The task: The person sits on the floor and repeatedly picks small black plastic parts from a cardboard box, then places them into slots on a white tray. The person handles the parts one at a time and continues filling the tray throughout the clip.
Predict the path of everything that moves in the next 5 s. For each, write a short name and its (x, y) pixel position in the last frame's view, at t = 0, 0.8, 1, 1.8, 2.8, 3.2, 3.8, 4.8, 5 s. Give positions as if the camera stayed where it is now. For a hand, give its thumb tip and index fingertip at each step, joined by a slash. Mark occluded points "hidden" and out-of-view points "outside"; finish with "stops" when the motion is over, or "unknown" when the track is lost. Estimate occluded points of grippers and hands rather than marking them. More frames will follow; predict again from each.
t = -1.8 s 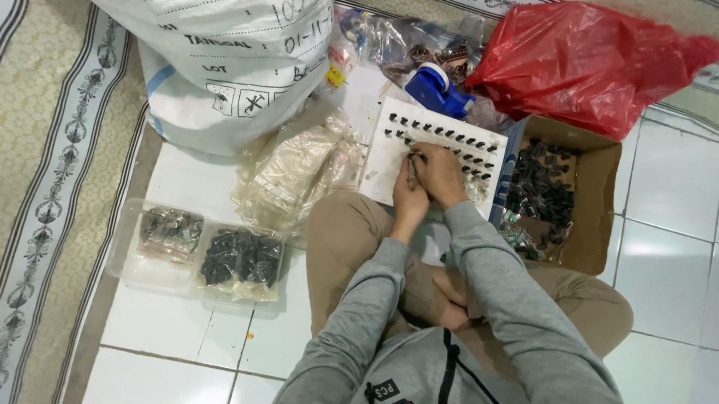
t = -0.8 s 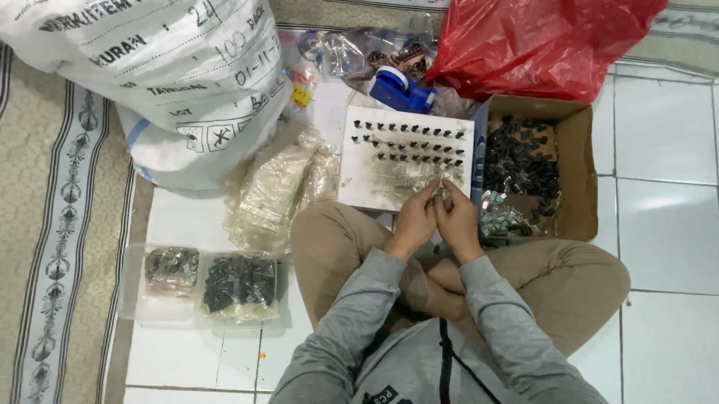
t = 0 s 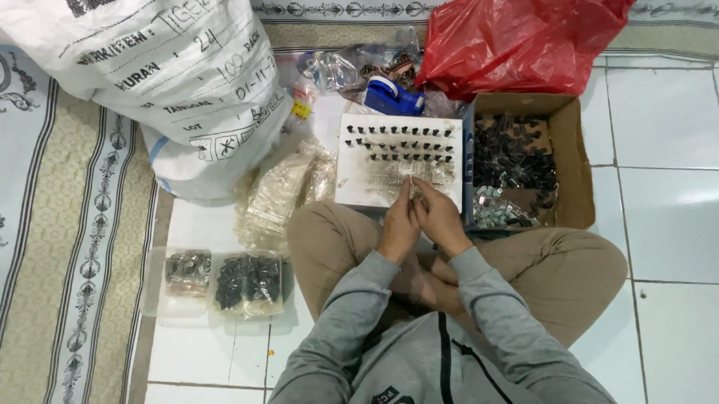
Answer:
left hand: (413, 207)/(408, 180) (492, 196)/(497, 189) (513, 183)/(514, 178) (514, 174)/(515, 173) (518, 180)/(514, 167) (500, 199)/(504, 173) (496, 204)/(499, 171) (516, 173)/(515, 167) (510, 170)/(508, 166)
right hand: (417, 204)/(410, 181) (558, 176)/(564, 166) (545, 197)/(549, 193) (538, 178)/(535, 179) (539, 172)/(534, 180) (528, 165)/(523, 172) (528, 162)/(521, 168) (523, 150)/(525, 149) (534, 150)/(532, 146)

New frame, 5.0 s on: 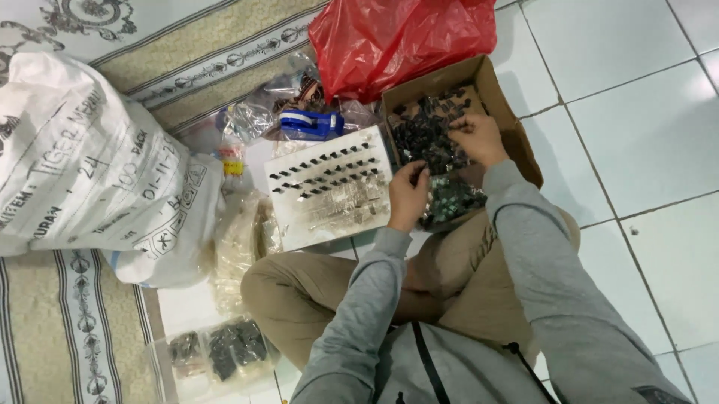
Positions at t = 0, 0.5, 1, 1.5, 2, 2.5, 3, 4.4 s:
small black plastic part: hidden hidden hidden hidden (447, 149) (372, 224) (368, 230) (285, 198)
left hand: (423, 169)/(424, 163) (440, 195)/(444, 187) (444, 199)/(449, 186) (453, 193)/(456, 180) (411, 191)/(411, 182) (367, 228)/(367, 223) (364, 230)/(363, 224) (308, 224)/(287, 207)
right hand: (450, 133)/(449, 128) (494, 158)/(495, 161) (479, 166)/(479, 174) (475, 161)/(475, 169) (451, 155)/(445, 146) (377, 223)/(373, 216) (372, 233)/(369, 230) (291, 201)/(286, 201)

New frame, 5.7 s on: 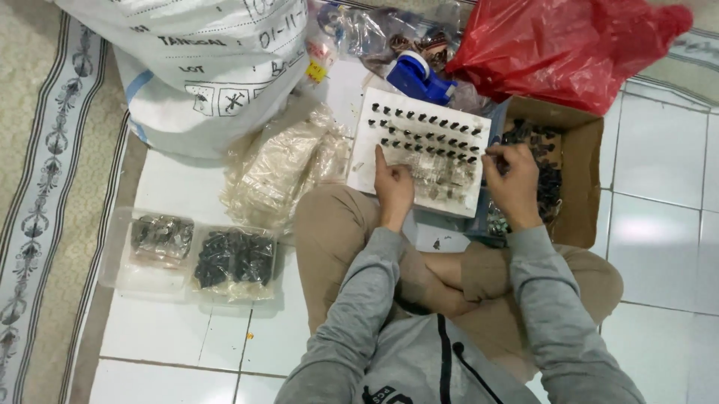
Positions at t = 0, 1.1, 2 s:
left hand: (399, 170)/(377, 148) (450, 221)/(442, 227) (505, 228)/(505, 224)
right hand: (485, 158)/(488, 151) (479, 233)/(478, 228) (549, 223)/(547, 216)

